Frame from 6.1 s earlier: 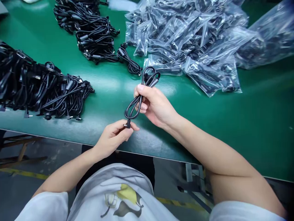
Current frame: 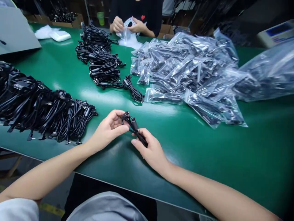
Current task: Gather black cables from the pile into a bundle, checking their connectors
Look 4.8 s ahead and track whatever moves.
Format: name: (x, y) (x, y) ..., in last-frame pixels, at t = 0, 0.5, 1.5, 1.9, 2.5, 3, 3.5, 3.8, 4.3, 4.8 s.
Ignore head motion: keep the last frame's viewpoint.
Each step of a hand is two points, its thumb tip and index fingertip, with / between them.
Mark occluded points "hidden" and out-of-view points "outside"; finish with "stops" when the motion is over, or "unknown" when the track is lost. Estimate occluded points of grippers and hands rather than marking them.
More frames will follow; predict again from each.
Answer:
bundle of coiled black cables: (136, 131) (133, 130) (132, 129) (132, 129) (132, 130) (150, 123) (153, 122) (154, 122) (156, 124) (157, 122)
left hand: (130, 126)/(126, 117) (122, 117)/(128, 114) (129, 127)/(123, 122) (129, 123)/(122, 119) (128, 125)/(121, 118) (138, 151)/(134, 139) (138, 146)/(137, 143) (137, 144)/(137, 144) (136, 142)/(135, 147) (137, 141)/(138, 143)
right hand: (131, 139)/(132, 137) (131, 139)/(132, 142) (132, 140)/(130, 131) (131, 141)/(130, 131) (131, 137)/(128, 136) (147, 118)/(145, 119) (152, 122)/(149, 120) (151, 123)/(149, 121) (152, 127)/(151, 124) (153, 122)/(154, 121)

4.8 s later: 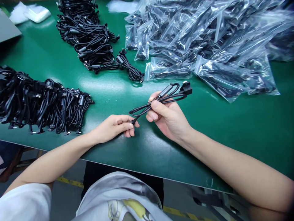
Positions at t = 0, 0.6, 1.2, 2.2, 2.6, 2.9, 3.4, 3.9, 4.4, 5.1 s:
bundle of coiled black cables: (157, 101) (149, 108) (153, 118) (144, 120) (143, 121) (145, 127) (142, 128) (134, 137) stops
coiled black cable: hidden hidden hidden (133, 113) (135, 116) (138, 124) (133, 122) hidden hidden hidden
left hand: (136, 125)/(138, 127) (84, 113)/(75, 100) (66, 110)/(61, 102) (116, 98)/(118, 94) (116, 95)/(123, 96) (119, 97)/(127, 100) (117, 97)/(120, 106) (130, 117)/(125, 118) (129, 119)/(130, 111) (127, 120)/(127, 110)
right hand: (149, 101)/(152, 100) (139, 105)/(144, 107) (132, 114)/(131, 115) (131, 118)/(127, 120) (134, 121)/(127, 124) (135, 125)/(126, 128) (129, 131)/(124, 132) (143, 138)/(130, 130) (144, 138)/(131, 127) (142, 139)/(131, 134)

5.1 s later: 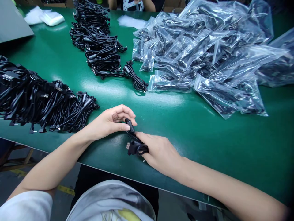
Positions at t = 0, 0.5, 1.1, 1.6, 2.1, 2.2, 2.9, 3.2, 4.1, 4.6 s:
bundle of coiled black cables: (137, 144) (135, 144) (171, 121) (172, 121) (174, 126) (174, 127) (169, 117) (167, 119) (160, 126) (153, 129)
coiled black cable: hidden hidden hidden hidden hidden hidden hidden hidden (123, 120) (134, 123)
left hand: (132, 128)/(133, 118) (134, 131)/(130, 121) (143, 143)/(136, 137) (140, 139)/(134, 137) (139, 139)/(134, 136) (138, 138)/(134, 136) (138, 128)/(136, 121) (137, 129)/(137, 128) (124, 116)/(127, 112) (133, 114)/(131, 110)
right hand: (143, 147)/(133, 141) (138, 149)/(134, 150) (158, 114)/(154, 111) (155, 124)/(153, 120) (152, 132)/(150, 128) (152, 134)/(150, 129) (154, 112)/(156, 112) (150, 117)/(153, 115) (143, 125)/(138, 122) (139, 123)/(137, 126)

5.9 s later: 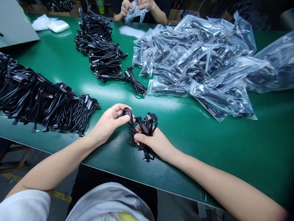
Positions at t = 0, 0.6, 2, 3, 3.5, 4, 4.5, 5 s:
bundle of coiled black cables: (145, 133) (147, 134) (163, 119) (152, 138) (149, 133) (168, 118) (166, 118) (165, 118)
left hand: (132, 116)/(130, 110) (131, 113)/(133, 106) (142, 141)/(136, 136) (138, 124)/(139, 119) (138, 122)/(137, 114) (144, 149)/(142, 135) (143, 143)/(142, 137) (144, 143)/(142, 137)
right hand: (131, 137)/(137, 136) (136, 131)/(133, 131) (157, 119)/(150, 114) (142, 131)/(137, 137) (141, 132)/(137, 134) (163, 107)/(159, 108) (161, 107)/(157, 109) (161, 106)/(156, 109)

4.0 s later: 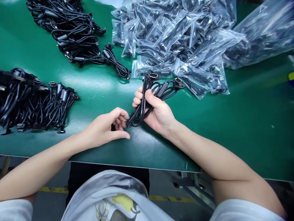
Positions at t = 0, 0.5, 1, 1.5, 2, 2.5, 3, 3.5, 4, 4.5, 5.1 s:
bundle of coiled black cables: (151, 99) (149, 100) (149, 101) (150, 98) (151, 97) (155, 97) (151, 99) (151, 99) (151, 98) (155, 93) (150, 99)
left hand: (130, 136)/(127, 122) (129, 130)/(127, 124) (129, 129)/(127, 124) (128, 127)/(127, 121) (127, 126)/(129, 117) (120, 116)/(120, 112) (118, 116)/(120, 114) (118, 116)/(120, 114) (118, 117)/(120, 114) (130, 128)/(129, 116) (133, 126)/(125, 123)
right hand: (145, 88)/(140, 90) (143, 88)/(139, 92) (142, 87)/(138, 92) (143, 87)/(139, 92) (152, 85)/(145, 90) (157, 89)/(147, 98) (154, 88)/(145, 99) (153, 88)/(145, 99) (153, 89)/(144, 99) (158, 71)/(153, 82) (150, 83)/(143, 93)

